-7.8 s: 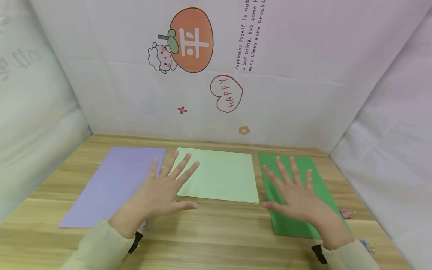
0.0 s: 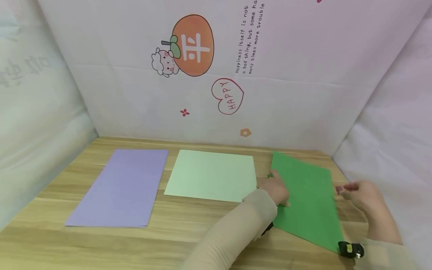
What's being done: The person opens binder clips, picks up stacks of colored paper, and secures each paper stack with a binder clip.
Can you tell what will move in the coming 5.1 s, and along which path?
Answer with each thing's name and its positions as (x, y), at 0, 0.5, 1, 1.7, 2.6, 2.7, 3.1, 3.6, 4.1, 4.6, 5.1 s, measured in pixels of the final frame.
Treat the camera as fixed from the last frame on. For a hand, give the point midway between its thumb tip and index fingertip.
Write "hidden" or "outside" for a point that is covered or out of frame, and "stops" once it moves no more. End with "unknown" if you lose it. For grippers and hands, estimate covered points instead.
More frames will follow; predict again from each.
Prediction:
dark green paper stack: (305, 197) (304, 196) (305, 195) (288, 185) (273, 166) (270, 164) (263, 152) (243, 143) (229, 137) stops
pink binder clip: hidden hidden (340, 184) (340, 179) (324, 165) (322, 164) (317, 153) (297, 144) (281, 140) stops
left hand: (285, 186) (278, 192) (277, 191) (265, 182) (245, 167) (243, 165) (234, 159) (209, 154) (193, 151) (187, 149) (191, 151)

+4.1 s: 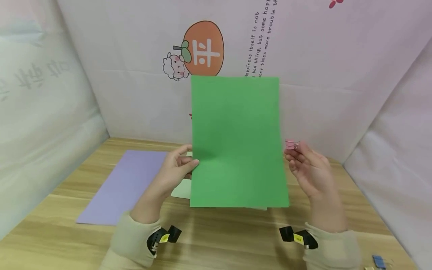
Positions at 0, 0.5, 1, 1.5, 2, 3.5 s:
dark green paper stack: (238, 141) (234, 139) (237, 141) (240, 143) (240, 144) (266, 146)
pink binder clip: (290, 146) (286, 146) (287, 146) (285, 146) (284, 145) (310, 148)
left hand: (201, 154) (196, 152) (199, 154) (202, 155) (202, 155) (228, 156)
right hand: (301, 145) (298, 144) (298, 144) (296, 145) (295, 146) (322, 150)

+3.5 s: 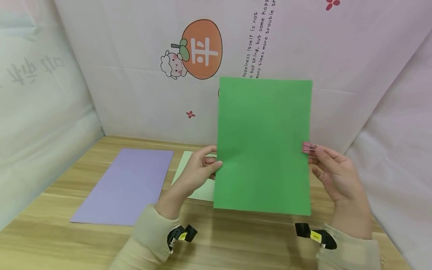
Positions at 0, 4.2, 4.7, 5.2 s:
dark green paper stack: (263, 145) (303, 197) stops
pink binder clip: (307, 148) (334, 196) stops
left hand: (226, 155) (280, 200) (278, 200) (278, 189)
right hand: (319, 149) (341, 196) (348, 196) (346, 193)

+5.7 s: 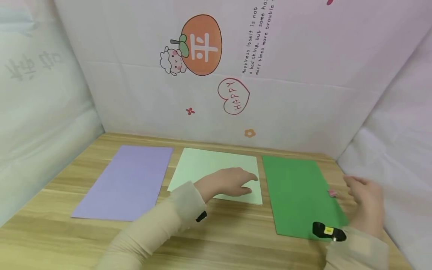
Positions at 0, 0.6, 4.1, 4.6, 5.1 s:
left hand: (258, 186) (230, 184) (224, 187) stops

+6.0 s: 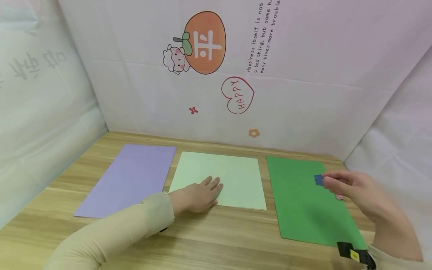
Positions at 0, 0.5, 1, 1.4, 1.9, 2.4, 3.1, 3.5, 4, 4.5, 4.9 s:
blue binder clip: (319, 180) (297, 167) (285, 159) (279, 152) stops
left hand: (224, 194) (223, 196) (225, 197) (226, 191) (227, 182) (228, 174) (226, 166) (224, 163) (221, 165) stops
right hand: (328, 179) (308, 166) (294, 159) (286, 154) stops

